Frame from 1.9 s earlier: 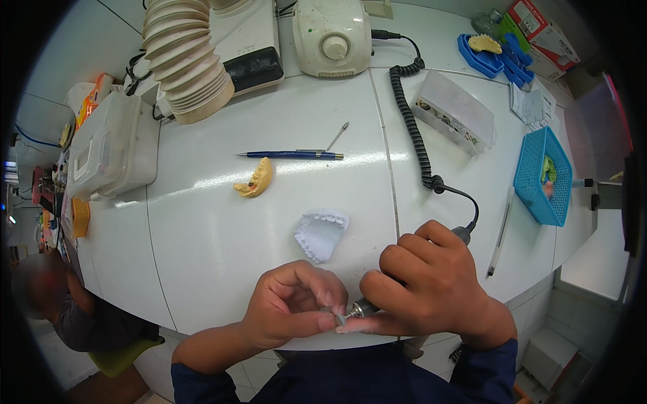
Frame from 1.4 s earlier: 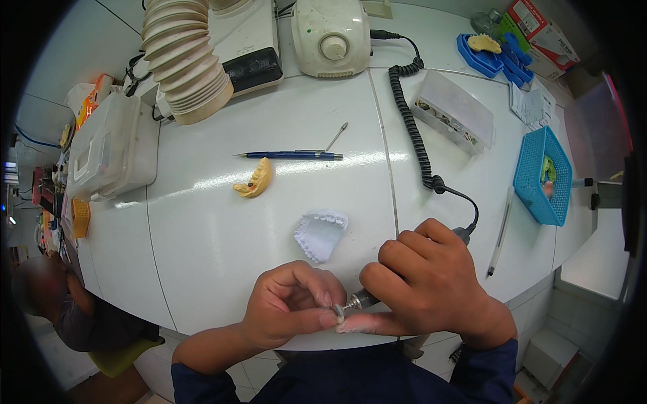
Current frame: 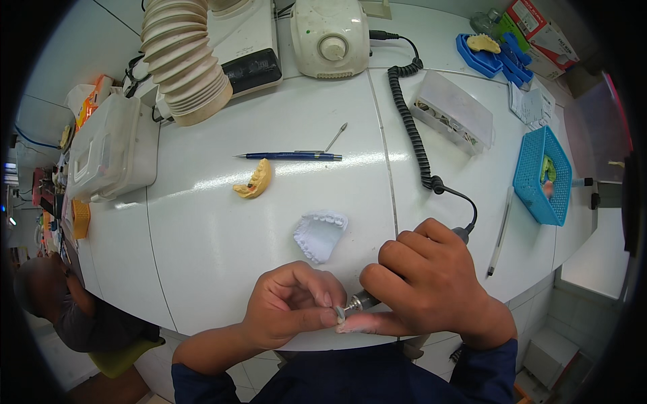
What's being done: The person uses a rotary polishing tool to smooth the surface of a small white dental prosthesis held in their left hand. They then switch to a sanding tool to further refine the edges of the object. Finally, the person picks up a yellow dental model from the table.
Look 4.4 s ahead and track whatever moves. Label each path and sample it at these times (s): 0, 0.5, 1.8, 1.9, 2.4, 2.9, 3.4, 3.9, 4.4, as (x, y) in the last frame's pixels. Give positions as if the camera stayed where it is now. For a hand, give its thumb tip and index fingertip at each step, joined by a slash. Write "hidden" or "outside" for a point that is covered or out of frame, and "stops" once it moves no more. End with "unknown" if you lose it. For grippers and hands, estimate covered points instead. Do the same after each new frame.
left hand: (330, 323)/(317, 303) (330, 322)/(317, 304) (331, 329)/(328, 318) (332, 329)/(326, 316) (331, 330)/(328, 317) (332, 338)/(332, 326) (331, 333)/(319, 312) (330, 332)/(319, 311) (331, 327)/(319, 316)

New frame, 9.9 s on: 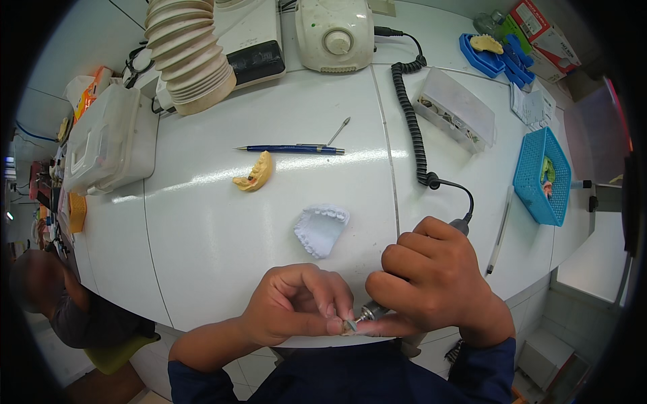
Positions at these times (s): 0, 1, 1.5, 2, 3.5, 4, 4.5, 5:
dark gray rotary handpiece: (392, 293) (392, 293) (393, 293) (392, 293) (393, 288) (408, 246) (435, 234) (439, 232)
small white dental prosthesis: hidden (345, 326) (344, 326) hidden (341, 309) (324, 286) stops
right hand: (360, 319)/(385, 290) (359, 319)/(391, 293) (358, 319)/(390, 293) (358, 319)/(390, 292) (357, 302)/(387, 282) (389, 250)/(380, 210) (398, 246)/(397, 198) (401, 237)/(412, 182)

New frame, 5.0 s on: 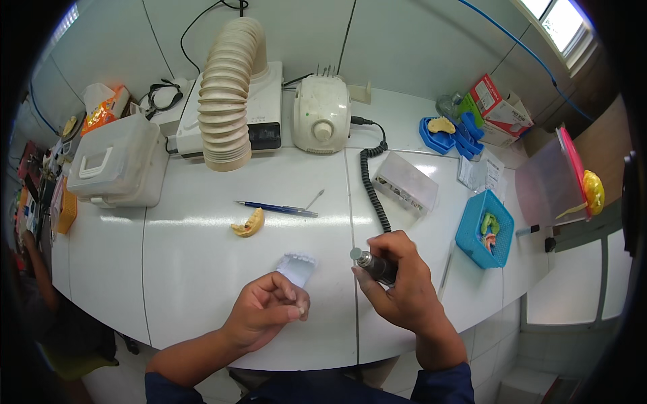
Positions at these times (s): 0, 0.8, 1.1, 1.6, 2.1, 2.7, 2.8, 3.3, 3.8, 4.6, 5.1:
dark gray rotary handpiece: (383, 269) (376, 253) (373, 259) (391, 251) (389, 230) (348, 237) (346, 247) (341, 259) (326, 253) (328, 259) (331, 262)
left hand: (297, 315)/(287, 297) (294, 313)/(284, 295) (292, 312)/(283, 293) (294, 315)/(301, 303) (320, 316)/(338, 312) (302, 250)/(297, 236) (295, 249)/(288, 243) (293, 259)/(281, 258) (267, 242)/(265, 251) (238, 248)/(242, 248) (269, 252)/(269, 254)
right hand: (357, 275)/(364, 235) (367, 261)/(355, 231) (367, 269)/(355, 236) (369, 254)/(384, 201) (372, 234)/(385, 200) (350, 252)/(352, 226) (343, 260)/(347, 235) (339, 272)/(347, 255) (331, 271)/(337, 256) (336, 269)/(336, 254) (327, 279)/(336, 253)

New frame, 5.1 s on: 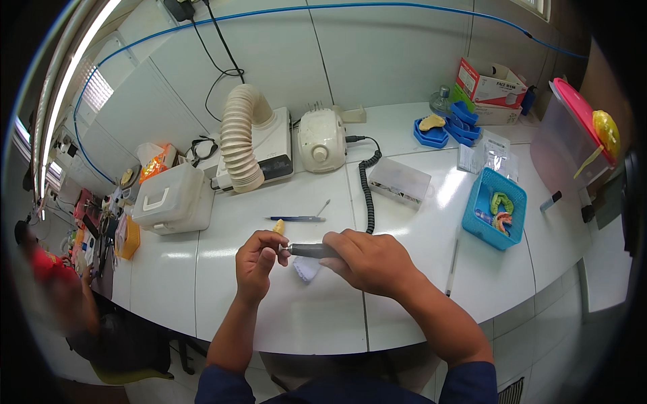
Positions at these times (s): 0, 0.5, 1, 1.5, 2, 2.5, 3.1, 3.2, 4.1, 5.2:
dark gray rotary handpiece: (328, 250) (347, 231) (388, 194) (292, 203) (276, 196) (273, 188) (317, 236) (329, 252) (347, 237) (341, 245)
pale blue-white dental model: (306, 268) (306, 268) (306, 268) (306, 268) (306, 268) (308, 266) (362, 203) stops
left hand: (275, 243)/(282, 249) (312, 262)/(306, 239) (376, 213)/(390, 185) (300, 212)/(301, 197) (291, 210)/(289, 199) (287, 206)/(288, 197) (312, 248)/(324, 253) (322, 262)/(334, 268) (350, 256)/(345, 240) (348, 263)/(345, 250)
right hand: (326, 264)/(331, 243) (345, 243)/(345, 223) (383, 207)/(391, 175) (359, 252)/(357, 247) (342, 250)/(341, 246) (316, 279)/(303, 247) (344, 244)/(343, 203) (338, 255)/(325, 220) (341, 238)/(345, 224) (377, 202)/(366, 186)

